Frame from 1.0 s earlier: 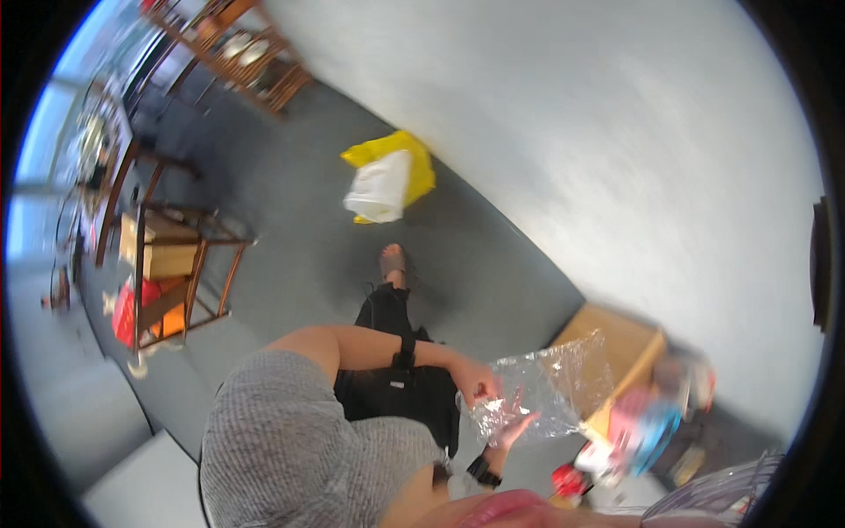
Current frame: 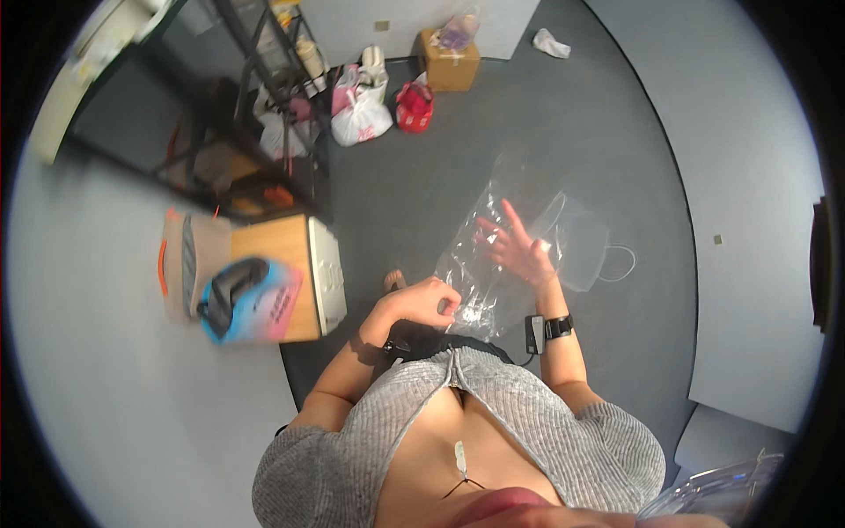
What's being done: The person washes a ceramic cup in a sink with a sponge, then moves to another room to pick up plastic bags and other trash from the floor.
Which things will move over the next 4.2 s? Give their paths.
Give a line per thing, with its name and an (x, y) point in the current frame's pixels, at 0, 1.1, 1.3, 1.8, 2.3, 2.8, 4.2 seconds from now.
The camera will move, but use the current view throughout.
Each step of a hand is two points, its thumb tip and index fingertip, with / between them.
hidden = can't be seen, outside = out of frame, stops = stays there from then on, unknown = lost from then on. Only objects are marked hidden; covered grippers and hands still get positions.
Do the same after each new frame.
clear plastic bag: (491, 257) (590, 66) (595, 50) (595, 15) (576, 9) (568, 25) (593, 52)
white plastic bag with red logo: (551, 45) (551, 45) (551, 45) (551, 45) (551, 45) (551, 45) (549, 27)
left hand: (449, 319)/(441, 312) (583, 64)/(584, 58) (586, 45)/(587, 43) (590, 12)/(588, 8) (575, 7)/(568, 3) (568, 24)/(560, 22) (598, 51)/(594, 55)
right hand: (550, 243)/(506, 205) (597, 67)/(594, 57) (616, 58)/(614, 56) (653, 90)/(650, 92) (634, 35)/(631, 36) (602, 28)/(600, 31) (554, 25)/(554, 27)

